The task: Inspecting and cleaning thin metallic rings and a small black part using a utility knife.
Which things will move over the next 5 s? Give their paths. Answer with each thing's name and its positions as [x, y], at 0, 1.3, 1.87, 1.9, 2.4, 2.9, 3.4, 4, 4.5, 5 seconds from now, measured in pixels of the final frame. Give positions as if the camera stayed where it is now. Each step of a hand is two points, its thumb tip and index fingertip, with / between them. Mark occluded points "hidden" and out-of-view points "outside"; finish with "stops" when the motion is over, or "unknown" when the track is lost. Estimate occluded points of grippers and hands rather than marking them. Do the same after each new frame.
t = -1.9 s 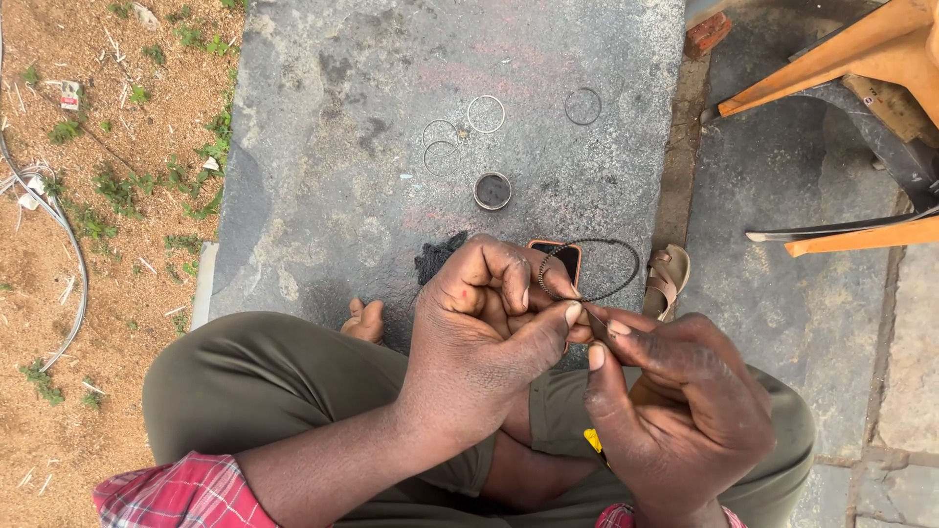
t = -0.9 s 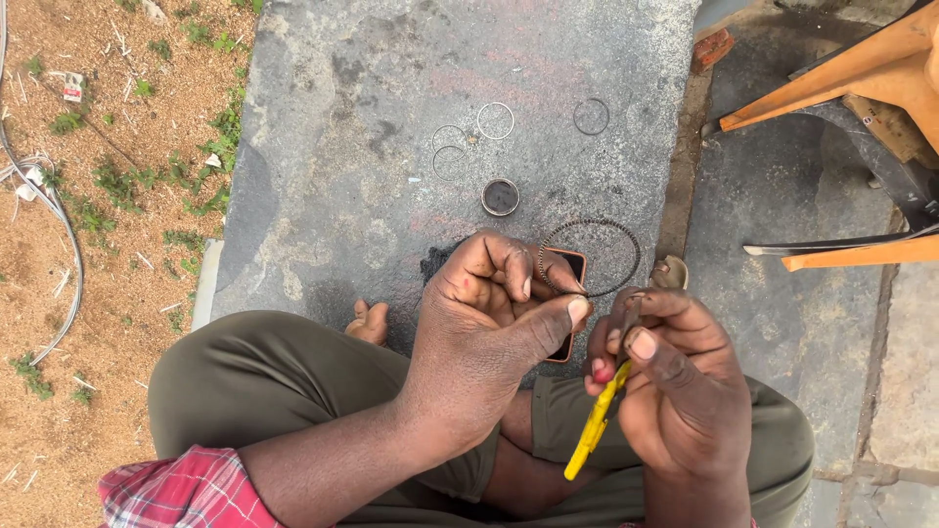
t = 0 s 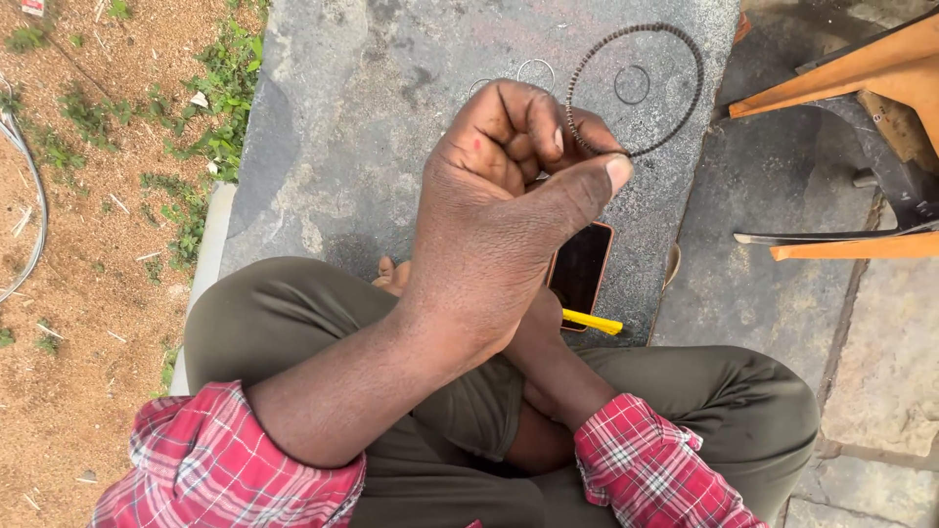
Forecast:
thin dark ridged metal ring: [635, 91] [681, 221] [694, 247] [694, 247] [704, 251] [708, 260] [706, 263] [706, 265] [697, 256] [701, 264]
yellow utility knife: [575, 317] [682, 346] [681, 339] [681, 339] [684, 355] [684, 359] [683, 364] [685, 367] [691, 376] [691, 375]
left hand: [604, 173]/[547, 165] [658, 271]/[622, 246] [671, 288]/[625, 270] [671, 287]/[625, 269] [679, 290]/[632, 279] [685, 299]/[636, 284] [691, 307]/[637, 287] [693, 309]/[639, 286] [677, 298]/[635, 269] [688, 307]/[638, 278]
right hand: [483, 305]/[494, 289] [692, 318]/[740, 303] [687, 301]/[719, 298] [687, 300]/[717, 297] [691, 308]/[725, 311] [696, 307]/[725, 306] [691, 313]/[723, 312] [697, 306]/[727, 311] stops

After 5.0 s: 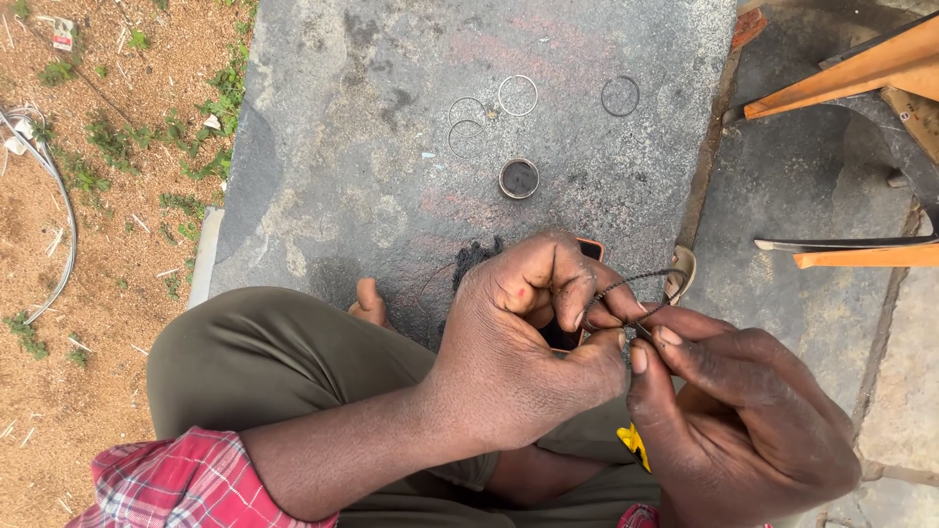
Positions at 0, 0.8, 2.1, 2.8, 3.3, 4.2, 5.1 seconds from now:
thin dark ridged metal ring: [635, 299] [635, 291] [608, 272] [596, 269] [585, 250] [595, 275] [600, 269]
yellow utility knife: [634, 418] [635, 427] [592, 390] [588, 370] [607, 392] stops
left hand: [627, 344]/[568, 317] [617, 335]/[568, 312] [594, 318]/[547, 287] [583, 311]/[541, 288] [576, 292]/[527, 276] [603, 329]/[558, 307] [593, 316]/[548, 283]
right hand: [638, 335]/[668, 339] [636, 336]/[666, 333] [623, 318]/[636, 326] [608, 317]/[624, 323] [636, 322]/[653, 325] [623, 313]/[644, 313] [625, 312]/[640, 318]

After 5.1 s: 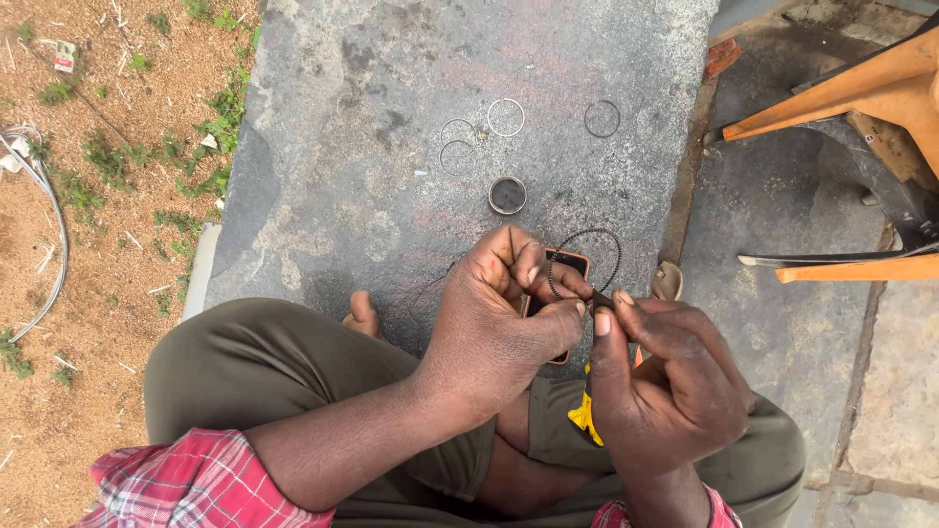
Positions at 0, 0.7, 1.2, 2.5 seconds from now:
thin dark ridged metal ring: [584, 267] [600, 274] [639, 274] [606, 252]
yellow utility knife: [590, 381] [629, 361] [635, 371] [600, 374]
left hand: [579, 311]/[537, 281] [578, 313]/[543, 280] [599, 318]/[579, 268] [586, 300]/[537, 274]
right hand: [609, 308]/[622, 312] [653, 285]/[653, 265] [663, 303]/[650, 293] [611, 305]/[638, 298]

